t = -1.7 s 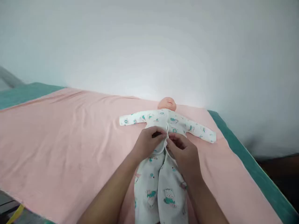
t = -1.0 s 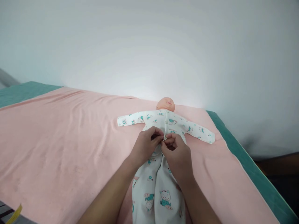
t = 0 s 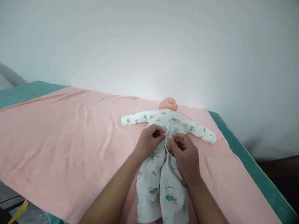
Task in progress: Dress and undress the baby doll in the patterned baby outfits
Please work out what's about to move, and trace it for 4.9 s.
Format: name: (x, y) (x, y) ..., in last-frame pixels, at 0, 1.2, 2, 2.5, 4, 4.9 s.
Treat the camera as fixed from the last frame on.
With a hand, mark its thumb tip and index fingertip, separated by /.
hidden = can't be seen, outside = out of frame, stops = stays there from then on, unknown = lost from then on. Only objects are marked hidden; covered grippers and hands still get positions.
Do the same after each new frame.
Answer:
white baby shirt with teal prints: (176, 124) (180, 137) (184, 138) (182, 134) (179, 131) (177, 128)
left hand: (164, 135)/(164, 133) (141, 154)/(141, 156) (169, 160)/(168, 163) (172, 125)/(170, 120) (147, 127)/(148, 120) (121, 115)/(114, 109)
right hand: (170, 139)/(172, 138) (184, 157)/(180, 152) (179, 161)/(171, 156) (191, 163)/(188, 158) (209, 147)/(204, 141) (218, 130)/(219, 126)

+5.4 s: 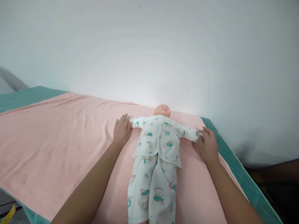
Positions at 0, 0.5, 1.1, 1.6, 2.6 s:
baby doll in patterned outfit: (159, 137) (159, 137) (158, 138) (160, 129) (160, 139)
white baby shirt with teal prints: (168, 134) (168, 135) (168, 135) (168, 127) (170, 137)
left hand: (129, 123)/(130, 116) (134, 124)/(133, 117) (143, 126)/(150, 129) unknown

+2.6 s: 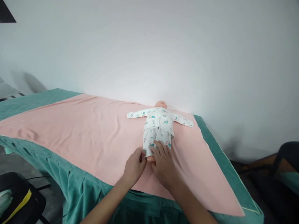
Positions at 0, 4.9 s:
right hand: (156, 159)/(150, 151) (167, 161)/(165, 160)

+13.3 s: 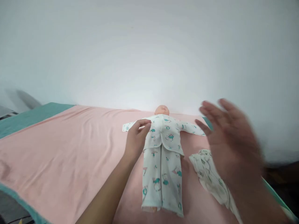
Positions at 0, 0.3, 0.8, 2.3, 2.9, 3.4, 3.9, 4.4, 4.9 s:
white baby shirt with teal prints: (170, 131) (167, 134) (168, 133) (168, 136) (167, 136) (170, 135) (169, 137) (187, 134) (178, 124)
left hand: (150, 122)/(151, 121) (160, 117)/(163, 115) (160, 119)/(163, 115) (165, 123)/(166, 122) (161, 124)/(165, 122) (162, 128)/(165, 131) (164, 132)/(159, 133) (128, 118)/(130, 120) (144, 124)/(145, 118)
right hand: (219, 127)/(220, 106) (165, 117)/(165, 113) (163, 118)/(162, 116) (163, 117)/(161, 120) (163, 123)/(163, 124) (173, 118)/(170, 117) (167, 120)/(168, 126) (194, 117)/(195, 124) (179, 130)/(178, 119)

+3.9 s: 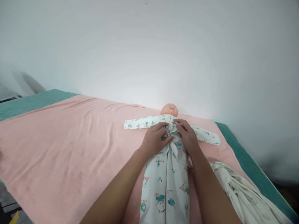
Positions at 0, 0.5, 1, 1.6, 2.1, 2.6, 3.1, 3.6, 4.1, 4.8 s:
baby doll in patterned outfit: (170, 142) (170, 142) (170, 142) (170, 142) (170, 142) (170, 143) (175, 144) (173, 144) (174, 142) (173, 148)
white baby shirt with teal prints: (178, 144) (200, 143) (188, 129) (188, 127) (146, 138) (146, 140) (149, 140) (148, 140) (148, 142) (193, 145)
left hand: (173, 137)/(167, 138) (132, 115)/(133, 118) (149, 124)/(150, 117) (146, 116)/(145, 117) (144, 118)/(143, 120) (144, 118)/(144, 118) (138, 122)/(144, 117) (141, 121)/(144, 113) (145, 124)/(147, 115) (185, 125)/(185, 125)
right hand: (177, 124)/(179, 130) (211, 123)/(210, 131) (188, 135)/(189, 122) (192, 125)/(192, 123) (174, 116)/(173, 115) (150, 125)/(149, 121) (158, 119)/(159, 116) (154, 121)/(154, 117) (187, 123)/(184, 120) (197, 131)/(195, 124)

